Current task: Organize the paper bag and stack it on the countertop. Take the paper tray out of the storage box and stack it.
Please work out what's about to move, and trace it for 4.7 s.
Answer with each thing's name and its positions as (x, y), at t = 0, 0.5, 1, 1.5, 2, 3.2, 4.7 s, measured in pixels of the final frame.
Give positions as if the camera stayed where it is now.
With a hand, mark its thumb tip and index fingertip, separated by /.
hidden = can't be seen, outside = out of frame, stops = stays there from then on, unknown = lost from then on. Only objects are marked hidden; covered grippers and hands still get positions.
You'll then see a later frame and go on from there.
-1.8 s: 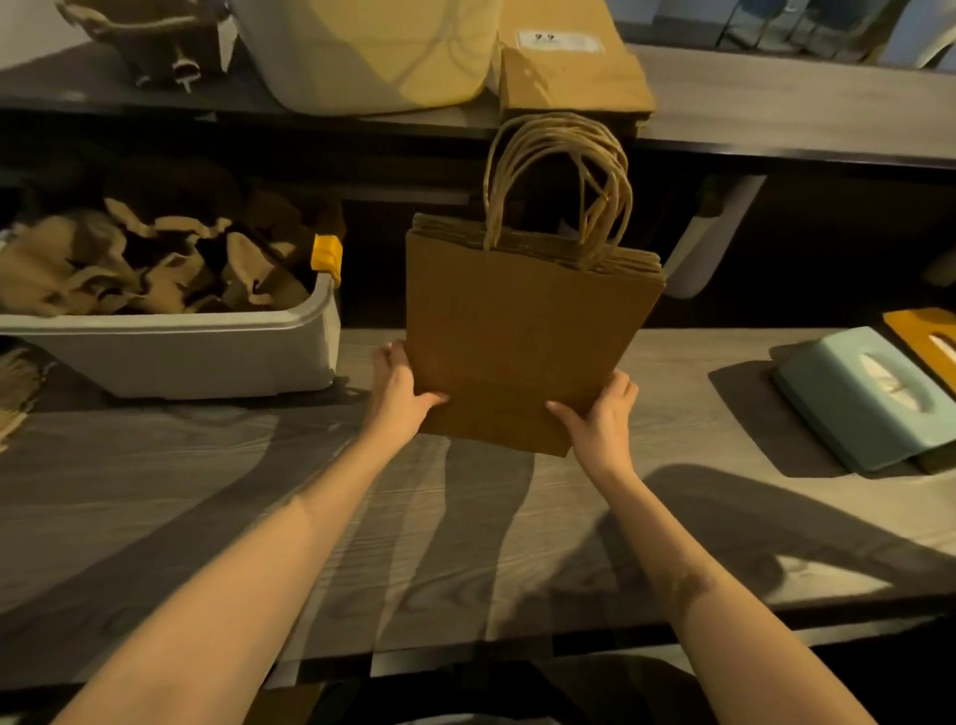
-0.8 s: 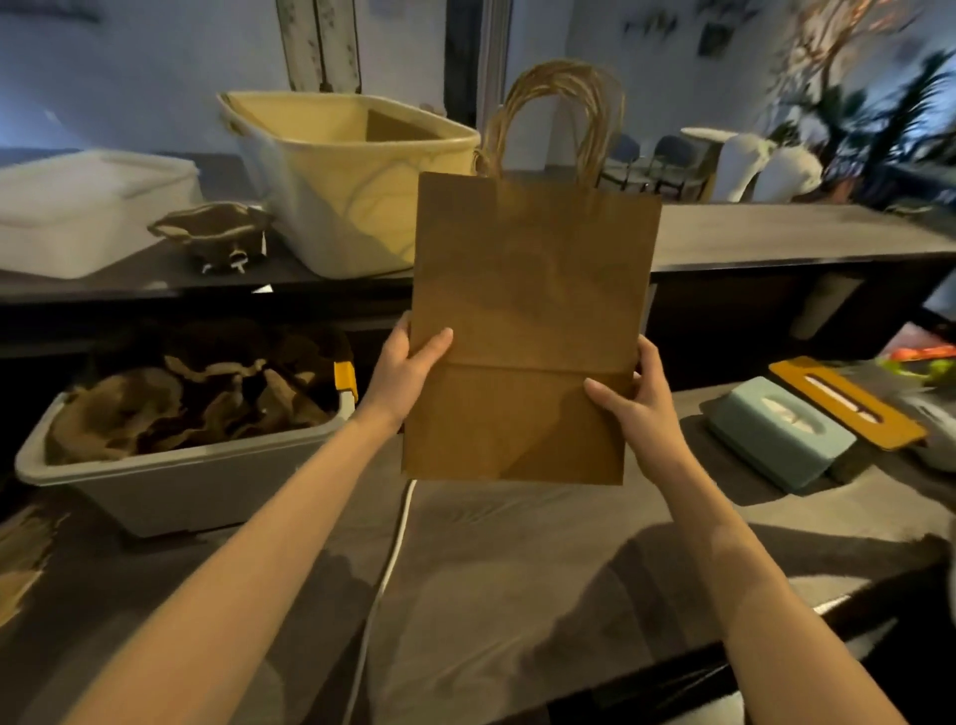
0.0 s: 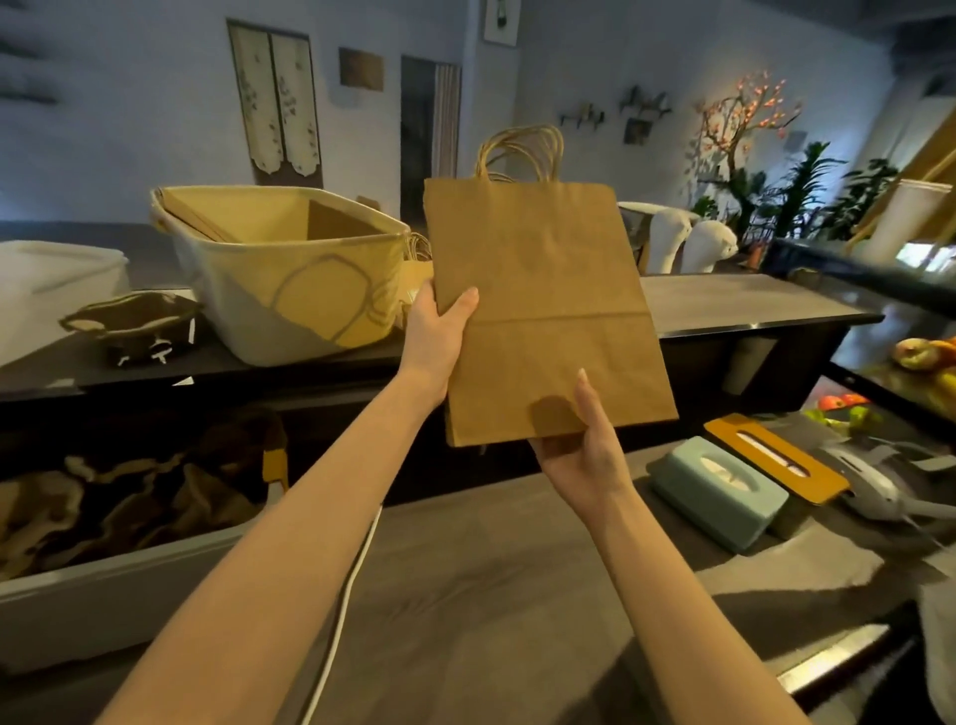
stack of brown paper bags: (544, 311) (552, 284) (549, 304) (533, 314) (558, 302) (558, 302) hidden
white storage box with yellow latch: (112, 590) (112, 590) (112, 590) (112, 590) (112, 590) (145, 565) (88, 671)
brown pulp cup tray: (30, 516) (30, 516) (30, 516) (30, 516) (30, 516) (30, 516) (38, 584)
brown pulp cup tray: hidden hidden hidden hidden hidden (128, 438) (154, 481)
left hand: (471, 283)/(456, 269) (511, 251)/(506, 250) (508, 255)/(501, 263) (521, 274)/(504, 271) (497, 274)/(517, 280) outside outside
right hand: (570, 374)/(557, 362) (583, 307)/(585, 305) (563, 293)/(568, 299) (584, 293)/(591, 317) (554, 282)/(536, 278) (261, 486)/(290, 452) (159, 514)/(164, 491)

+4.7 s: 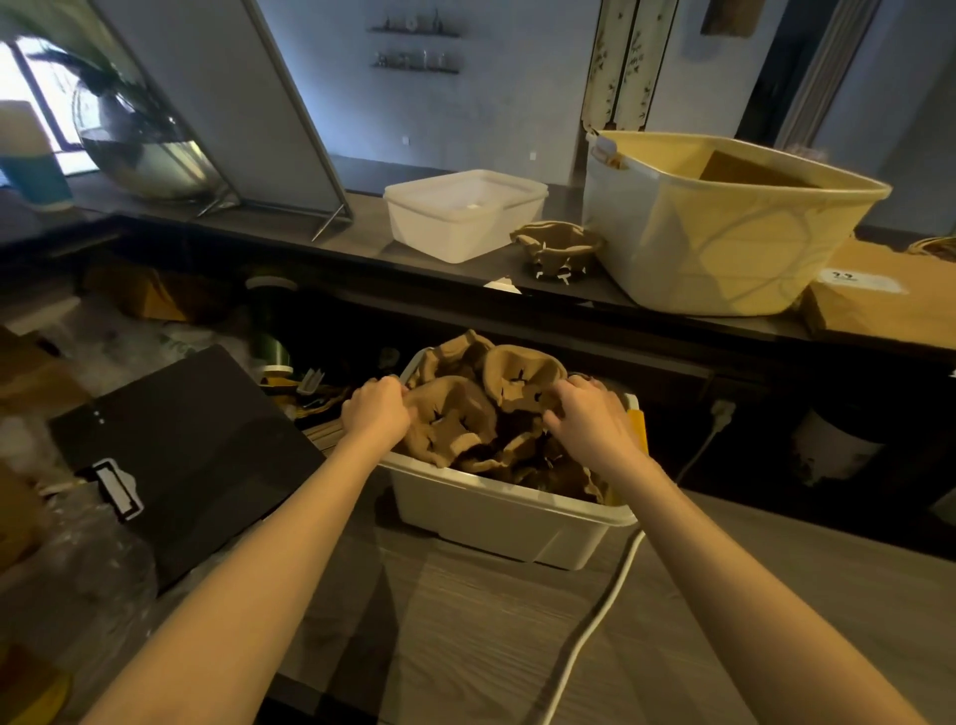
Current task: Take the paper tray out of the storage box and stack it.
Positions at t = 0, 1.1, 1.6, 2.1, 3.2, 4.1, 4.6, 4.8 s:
brown pulp cup tray: (447, 419) (453, 373) (456, 386) (467, 379) (458, 381) (479, 383) (464, 383) (463, 382)
brown pulp cup tray: (523, 378) (532, 313) (467, 354) (431, 367) hidden hidden hidden hidden
brown pulp cup tray: hidden (488, 440) (488, 440) (487, 437) (472, 320) (483, 361) (467, 365) (465, 361)
brown pulp cup tray: hidden (567, 455) (567, 455) (567, 455) (567, 455) (565, 452) (567, 411) (564, 362)
left hand: (407, 404)/(402, 385) (415, 338)/(447, 351) (425, 312)/(466, 342) (393, 344)/(403, 349) (408, 332)/(438, 341) (456, 346)/(467, 348) (446, 350)/(445, 353) (446, 343)/(431, 342)
right hand: (541, 405)/(544, 389) (557, 326)/(553, 302) (483, 391)/(468, 360) (510, 435)/(493, 406) (505, 336)/(500, 318) (561, 416)/(575, 430) (557, 390)/(568, 369) (560, 352)/(571, 325)

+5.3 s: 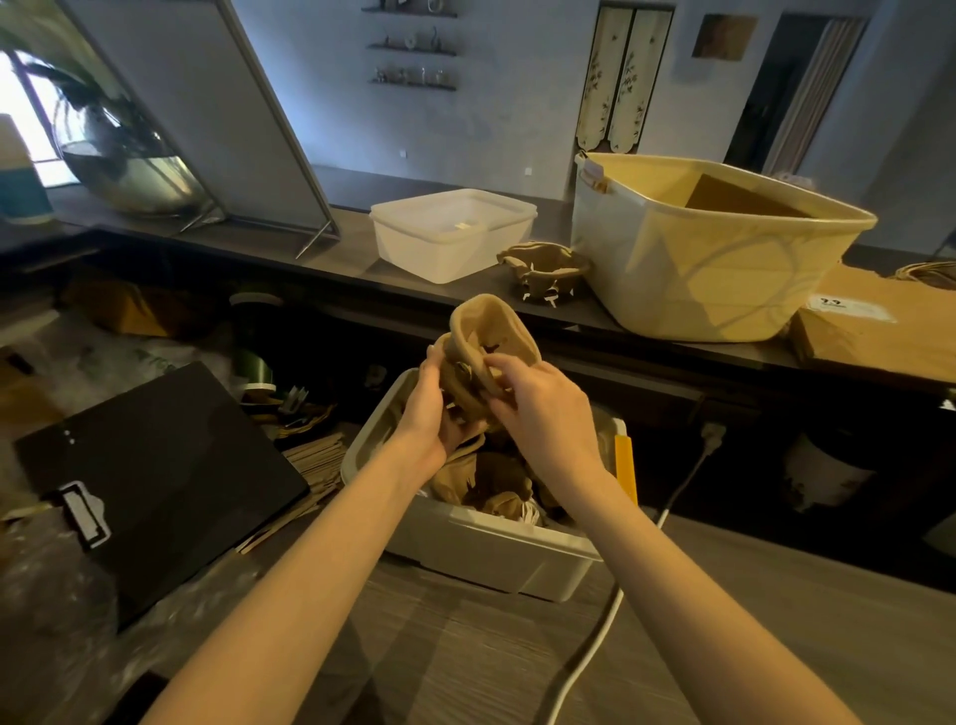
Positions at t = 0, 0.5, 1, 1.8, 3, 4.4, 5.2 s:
brown pulp cup tray: (463, 392) (459, 395) (469, 405) (452, 417) (447, 409) (460, 397) (362, 391)
brown pulp cup tray: (490, 344) (489, 362) (472, 382) (457, 397) hidden hidden hidden
brown pulp cup tray: (556, 471) (553, 464) (551, 457) (545, 391) (449, 387) hidden hidden
brown pulp cup tray: (481, 478) (481, 478) (481, 478) (481, 478) (481, 479) (466, 366) (360, 372)
left hand: (439, 346)/(482, 356) (456, 356)/(468, 357) (455, 373)/(441, 362) (450, 380)/(441, 381) (434, 377)/(422, 374) (412, 344)/(459, 363) (317, 357)/(344, 366)
right hand: (483, 391)/(484, 348) (462, 405)/(468, 370) (546, 381)/(538, 377) (563, 417)/(562, 398) (511, 493)/(499, 461) (491, 403)/(482, 381) (458, 413)/(464, 382)

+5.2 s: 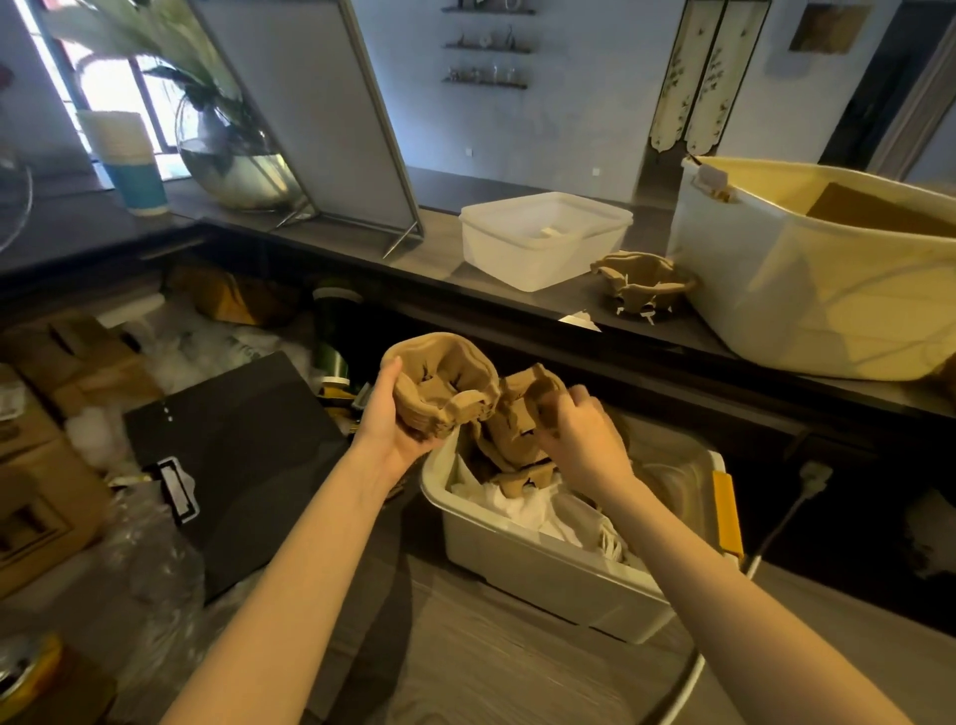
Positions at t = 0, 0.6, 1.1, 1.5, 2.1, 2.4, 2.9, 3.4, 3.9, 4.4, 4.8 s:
brown pulp cup tray: (444, 398) (420, 395) (437, 386) (452, 367) (456, 381) (436, 386) (431, 385) (458, 382) (504, 421) (500, 417) (450, 388)
brown pulp cup tray: (447, 380) (422, 378) (440, 367) hidden hidden hidden hidden hidden hidden hidden hidden
brown pulp cup tray: (526, 407) (510, 407) (535, 332) (511, 312) (459, 361) (440, 365) (434, 367) (460, 366) hidden hidden hidden
brown pulp cup tray: hidden hidden (509, 448) (509, 448) (509, 448) (505, 443) (536, 444) (574, 355) (514, 392) (504, 396) (452, 369)
left hand: (403, 361)/(427, 371) (385, 361)/(399, 370) (411, 356)/(404, 356) (428, 342)/(422, 334) (430, 352)/(414, 347) (412, 356)/(399, 354) (405, 355)/(396, 352) (434, 350)/(424, 354) (456, 354)/(502, 389) (480, 365)/(488, 372) (428, 350)/(420, 356)
right hand: (537, 427)/(545, 394) (520, 388)/(510, 368) (586, 332)/(585, 318) (549, 351)/(536, 350) (553, 394)/(542, 413) (532, 462)/(531, 452) (550, 431)/(546, 427) (624, 370)/(612, 348) (565, 378)/(551, 371) (550, 390)/(555, 353) (553, 424)/(564, 396)

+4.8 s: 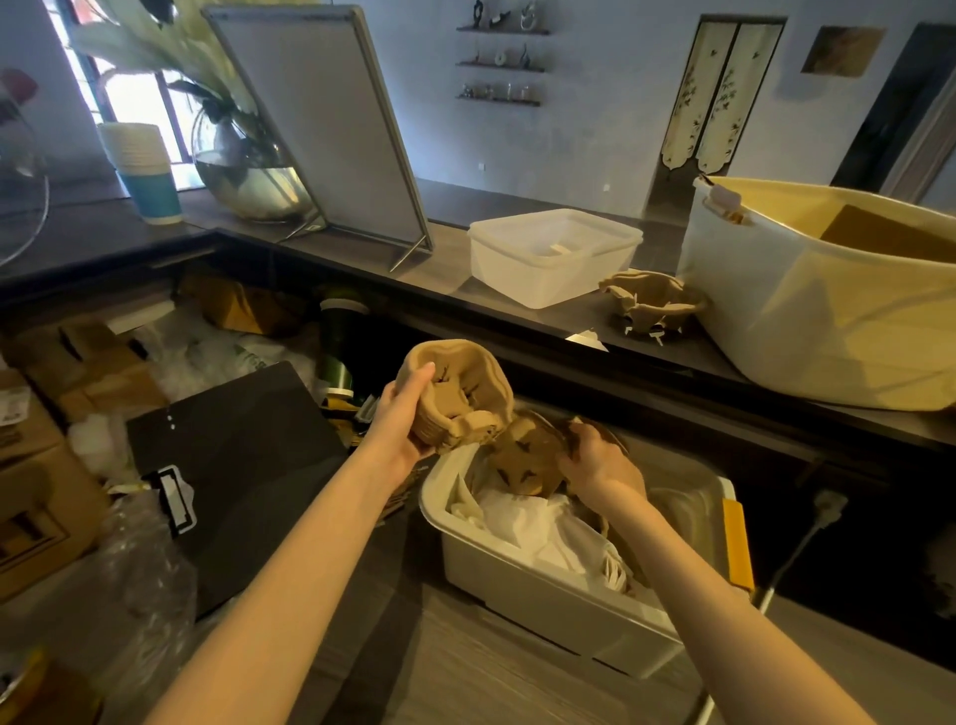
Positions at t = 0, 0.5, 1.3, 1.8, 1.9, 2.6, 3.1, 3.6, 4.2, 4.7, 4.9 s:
brown pulp cup tray: (454, 407) (448, 407) (499, 423) (526, 458) (525, 458) (520, 439) (487, 414) (499, 418) (545, 457) (566, 453) (569, 454)
brown pulp cup tray: (529, 453) (534, 441) (563, 374) (541, 412) (535, 419) (525, 413) (495, 397) (506, 407) hidden hidden hidden
brown pulp cup tray: (601, 476) (601, 476) (601, 476) (601, 476) (601, 476) (601, 476) (605, 472) (642, 399) (604, 426) (602, 440) (602, 438)
left hand: (433, 367)/(426, 373) (421, 364)/(411, 372) (479, 366)/(506, 402) (491, 372)/(524, 407) (492, 377)/(528, 408) (494, 384)/(506, 396) (471, 380)/(461, 377) (483, 373)/(466, 385) (519, 385)/(546, 419) (542, 392)/(553, 413) (546, 398)/(557, 421)
right hand: (559, 446)/(571, 418) (560, 425)/(563, 425) (614, 367)/(612, 372) (590, 388)/(587, 365) (580, 390)/(579, 367) (598, 404)/(593, 386) (586, 455)/(590, 435) (647, 421)/(650, 408) (623, 429)/(623, 416) (638, 446)/(598, 426) (650, 470)/(599, 430)

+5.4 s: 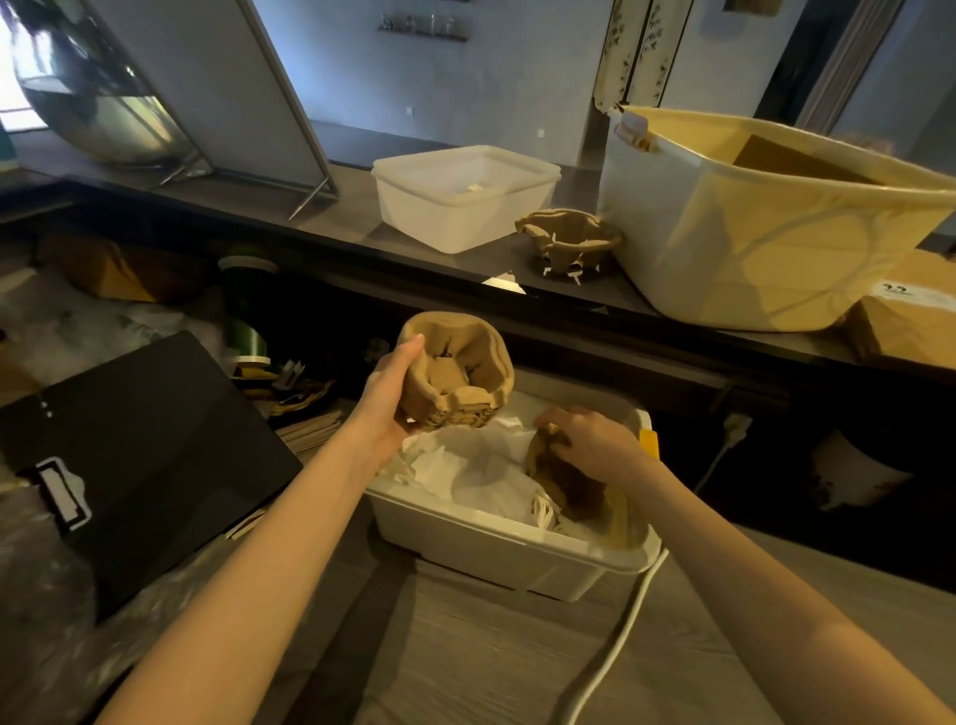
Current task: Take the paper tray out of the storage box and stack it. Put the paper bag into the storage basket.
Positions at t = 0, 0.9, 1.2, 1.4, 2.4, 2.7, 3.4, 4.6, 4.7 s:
brown pulp cup tray: (454, 386) (442, 378) (458, 374) (453, 379) (443, 463) (407, 594) (447, 650) stops
brown pulp cup tray: (565, 472) (545, 372) (494, 345) (480, 354) (442, 436) (405, 563) (445, 627) (446, 639) (446, 639)
left hand: (423, 339)/(430, 349) (437, 344)/(402, 341) (462, 342)/(411, 329) (445, 346)/(411, 340) (366, 413)/(403, 419) (328, 530)/(368, 538) (398, 619)/(360, 616) (475, 418)/(477, 416) (476, 430)/(470, 412)
right hand: (551, 439)/(536, 419) (555, 365)/(571, 350) (491, 335)/(501, 301) (484, 329)/(485, 283) (496, 418)/(472, 429) (459, 562)/(449, 551) (478, 633)/(475, 638) (514, 453)/(524, 426) (501, 453)/(509, 425)

